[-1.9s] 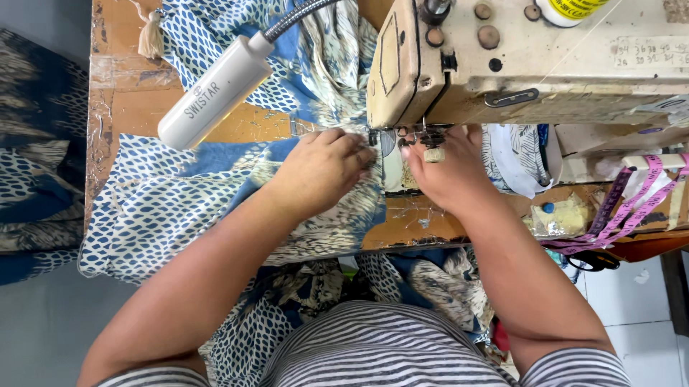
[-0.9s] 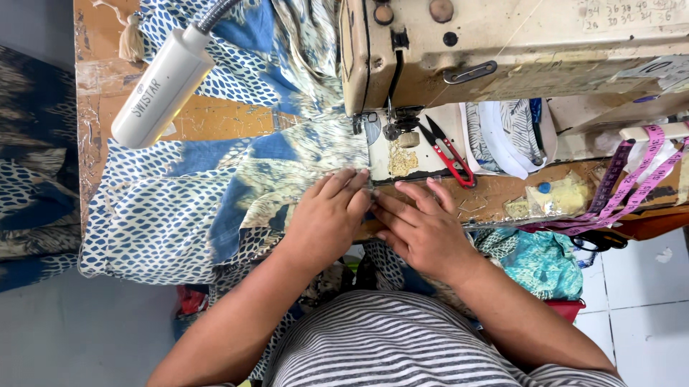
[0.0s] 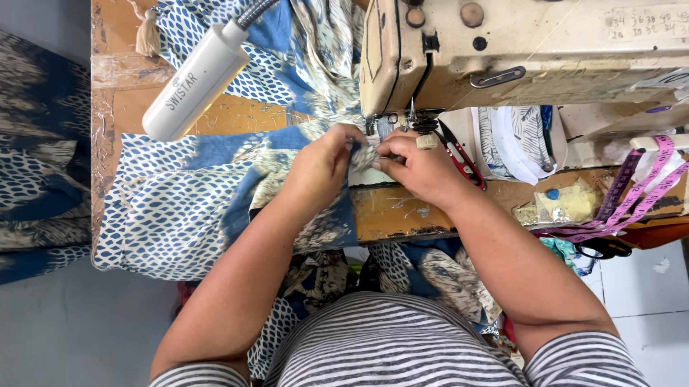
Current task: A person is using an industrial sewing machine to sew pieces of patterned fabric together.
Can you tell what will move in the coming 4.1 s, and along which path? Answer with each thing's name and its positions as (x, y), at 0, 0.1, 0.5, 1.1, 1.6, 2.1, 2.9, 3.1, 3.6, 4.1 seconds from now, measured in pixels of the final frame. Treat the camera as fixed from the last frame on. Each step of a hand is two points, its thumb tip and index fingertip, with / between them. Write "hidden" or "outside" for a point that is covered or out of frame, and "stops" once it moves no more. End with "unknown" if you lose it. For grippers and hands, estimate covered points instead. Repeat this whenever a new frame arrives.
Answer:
left hand: (350, 150)/(359, 140) (350, 150)/(367, 148) (363, 168)/(356, 126) (356, 169)/(359, 159) (358, 167)/(362, 159) (365, 164)/(361, 163) (391, 225)/(364, 167) (393, 217)/(364, 159) (397, 201)/(362, 141) (397, 198)/(360, 138)
right hand: (375, 163)/(376, 156) (374, 163)/(374, 158) (373, 161)/(375, 155) (376, 160)/(374, 156) (374, 164)/(377, 157) (375, 165)/(376, 164) (396, 182)/(378, 162) (398, 176)/(378, 156) (403, 158)/(376, 140) (406, 151)/(374, 127)

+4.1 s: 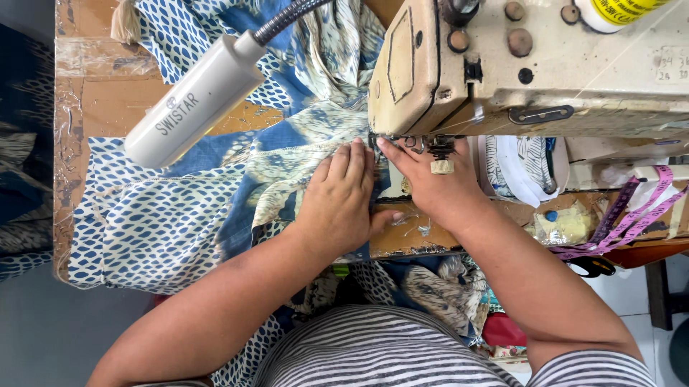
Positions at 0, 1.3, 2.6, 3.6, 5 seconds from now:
blue and cream patterned garment: (262, 170) (256, 169) (255, 171) (250, 155) (244, 149)
left hand: (403, 217)/(366, 151) (361, 178)/(358, 171) (364, 198)/(367, 191) (360, 167)/(364, 163) (365, 143)/(362, 136)
right hand: (413, 167)/(380, 139) (389, 219)/(385, 196) (409, 206)/(388, 191) (410, 179)/(388, 169) (602, 200)/(630, 163)

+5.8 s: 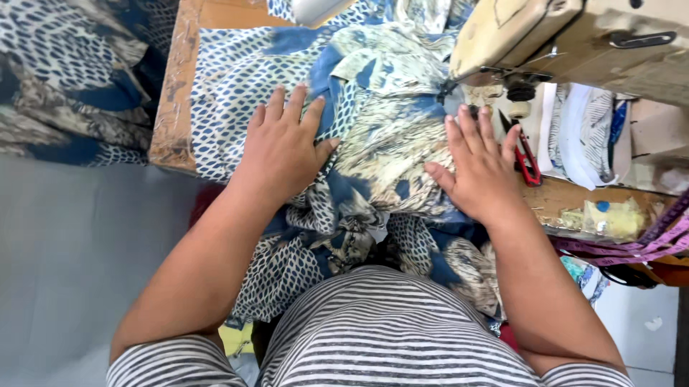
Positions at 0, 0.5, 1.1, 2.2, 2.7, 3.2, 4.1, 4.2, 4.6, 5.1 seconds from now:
blue and cream patterned garment: (328, 124) (336, 135) (332, 107) (352, 76) (369, 87) (342, 89) (334, 84) stops
left hand: (335, 143)/(318, 102) (331, 76)/(318, 34) (369, 166)/(373, 158) (418, 132)/(435, 141) (471, 145)/(459, 141) (422, 144)/(422, 136) (419, 139)/(425, 113) (421, 140)/(424, 112) (421, 132)/(427, 116) (424, 139)/(428, 128)
right hand: (427, 166)/(450, 120) (346, 249)/(335, 224) (442, 238)/(441, 191) (450, 203)/(445, 183) (458, 195)/(470, 172) (486, 194)/(489, 179) (422, 165)/(439, 147) (426, 163)/(439, 156) (424, 163)/(449, 177) (429, 165)/(447, 176)

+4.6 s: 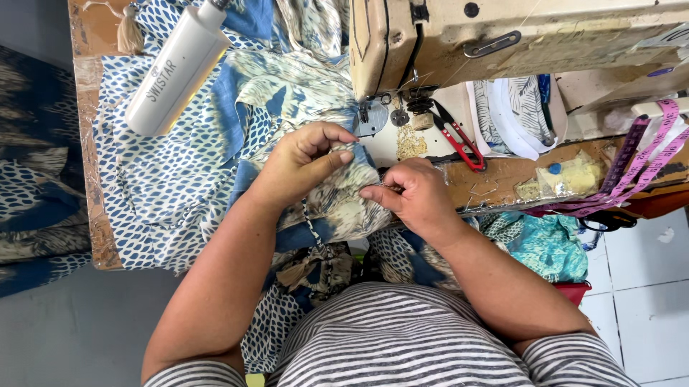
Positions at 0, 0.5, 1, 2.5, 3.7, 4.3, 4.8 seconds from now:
left hand: (349, 159)/(350, 141) (353, 166)/(353, 155) (358, 159)/(358, 157) (361, 174)/(367, 148) (357, 152)/(364, 128) (359, 157)/(365, 131) (365, 188)/(360, 174)
right hand: (361, 188)/(391, 193) (369, 187)/(389, 192) (389, 182)/(391, 168) (371, 185)/(367, 153) (637, 139)/(645, 97) (622, 149)/(632, 107) (373, 221)/(371, 196)

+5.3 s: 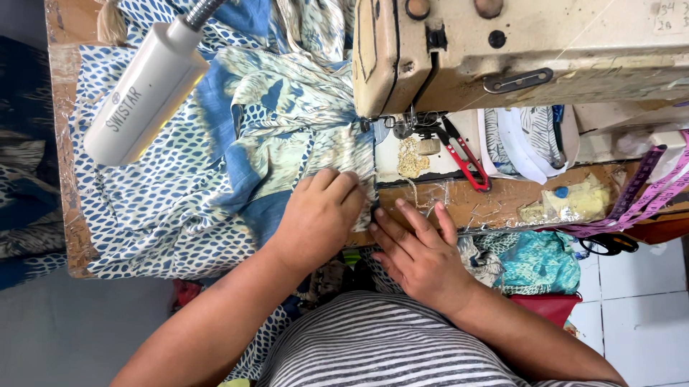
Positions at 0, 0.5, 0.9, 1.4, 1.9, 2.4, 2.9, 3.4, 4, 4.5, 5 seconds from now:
left hand: (361, 196)/(357, 192) (363, 192)/(360, 177) (360, 196)/(359, 180) (355, 193)/(348, 183) (353, 190)/(356, 169) (355, 170)/(356, 147) (351, 179)/(349, 175) (356, 185)/(348, 182) (349, 177)/(343, 178) (345, 168)/(350, 167) (365, 179)/(364, 170)
right hand: (372, 253)/(369, 225) (374, 252)/(368, 228) (379, 244)/(373, 219) (363, 198)/(370, 173) (359, 191)/(368, 158) (367, 173)/(369, 139) (402, 167)/(409, 141) (375, 193)/(375, 160) (380, 184)/(379, 165) (380, 193)/(381, 183) (369, 205)/(372, 181)

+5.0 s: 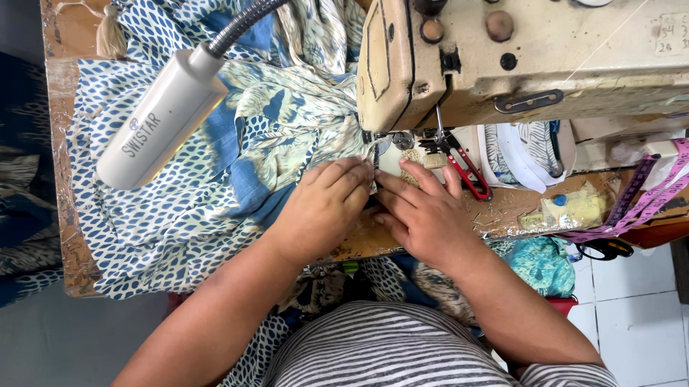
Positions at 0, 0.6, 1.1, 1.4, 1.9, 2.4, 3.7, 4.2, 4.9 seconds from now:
left hand: (372, 191)/(371, 182) (365, 195)/(372, 185) (360, 176)/(364, 171) (364, 177)/(356, 171) (359, 182)/(353, 178) (376, 204)/(375, 166) (375, 227)/(367, 196) (370, 224)/(364, 188) (367, 214)/(366, 181)
right hand: (376, 216)/(378, 192) (377, 181)/(373, 147) (374, 174)/(372, 135) (386, 172)/(377, 144) (390, 210)/(388, 190) (389, 211)/(387, 194) (383, 212)/(385, 202) (377, 208)/(379, 190) (384, 202)/(379, 174)

